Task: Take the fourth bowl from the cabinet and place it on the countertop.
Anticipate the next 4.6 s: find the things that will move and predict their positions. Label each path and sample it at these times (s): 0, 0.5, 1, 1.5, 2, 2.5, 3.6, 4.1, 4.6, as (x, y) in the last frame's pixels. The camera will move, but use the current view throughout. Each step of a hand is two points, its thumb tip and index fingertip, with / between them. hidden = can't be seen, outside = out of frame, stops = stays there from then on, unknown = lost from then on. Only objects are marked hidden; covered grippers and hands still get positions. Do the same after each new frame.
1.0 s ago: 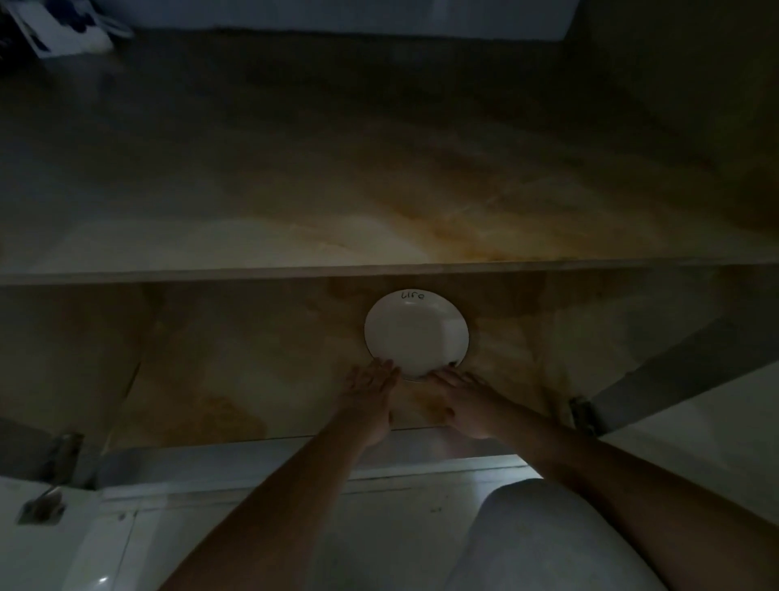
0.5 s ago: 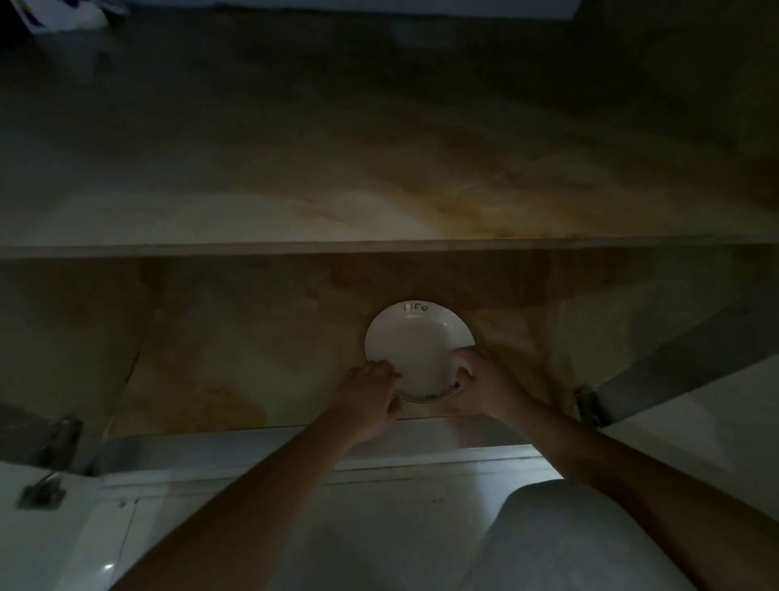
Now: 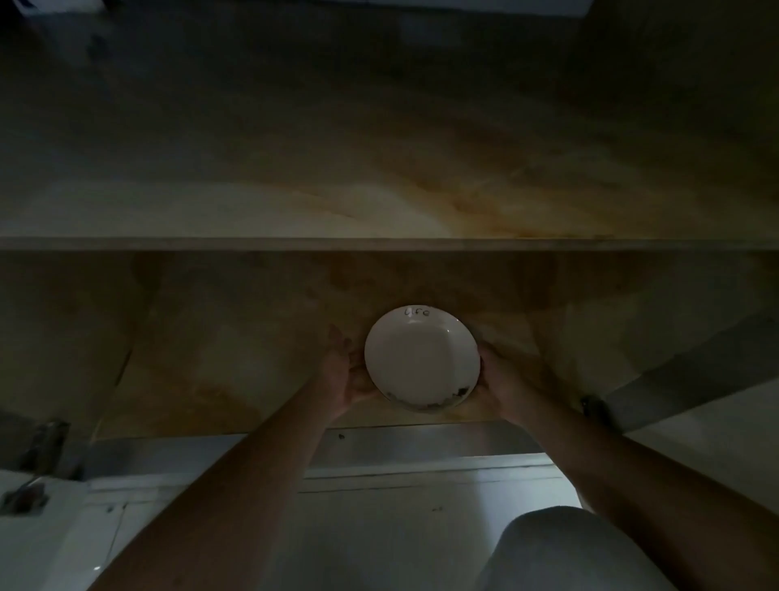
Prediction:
white bowl with Life lettering: (422, 357) (403, 385) (321, 546) hidden hidden hidden hidden hidden hidden
left hand: (332, 324)/(359, 339) (294, 346)/(346, 375) (143, 522)/(219, 526) unknown
right hand: (468, 338)/(460, 341) (461, 357)/(446, 366) (463, 452)/(430, 482) unknown

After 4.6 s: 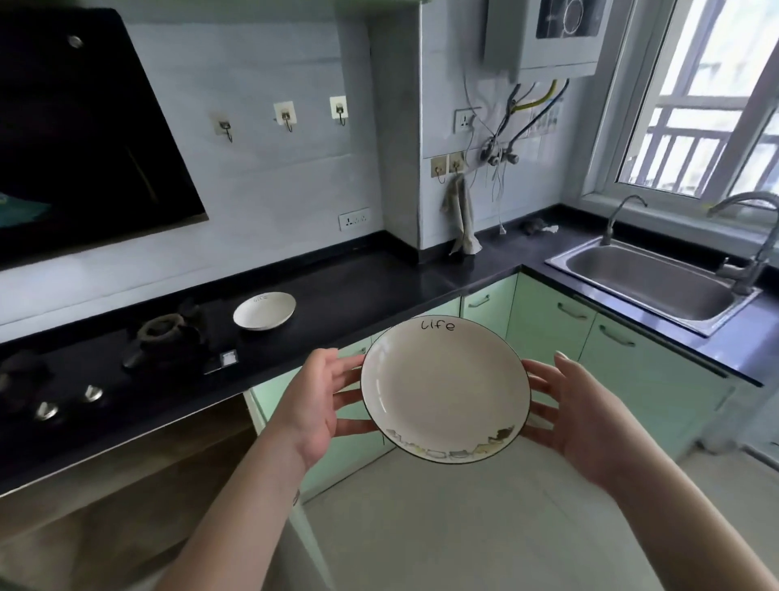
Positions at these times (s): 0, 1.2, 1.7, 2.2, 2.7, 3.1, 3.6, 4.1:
white bowl with Life lettering: (446, 389) (424, 263) (355, 265) (355, 274) (362, 278) stops
left hand: (333, 352)/(371, 358) (365, 256)/(383, 261) (309, 264)/(323, 263) (312, 273)/(324, 276) (329, 274)/(333, 283) (338, 273)/(337, 280) (335, 276)/(334, 282) (337, 274)/(339, 278)
right hand: (548, 358)/(510, 364) (468, 239)/(452, 244) (389, 242)/(379, 252) (385, 252)/(378, 265) (389, 260)/(382, 271) stops

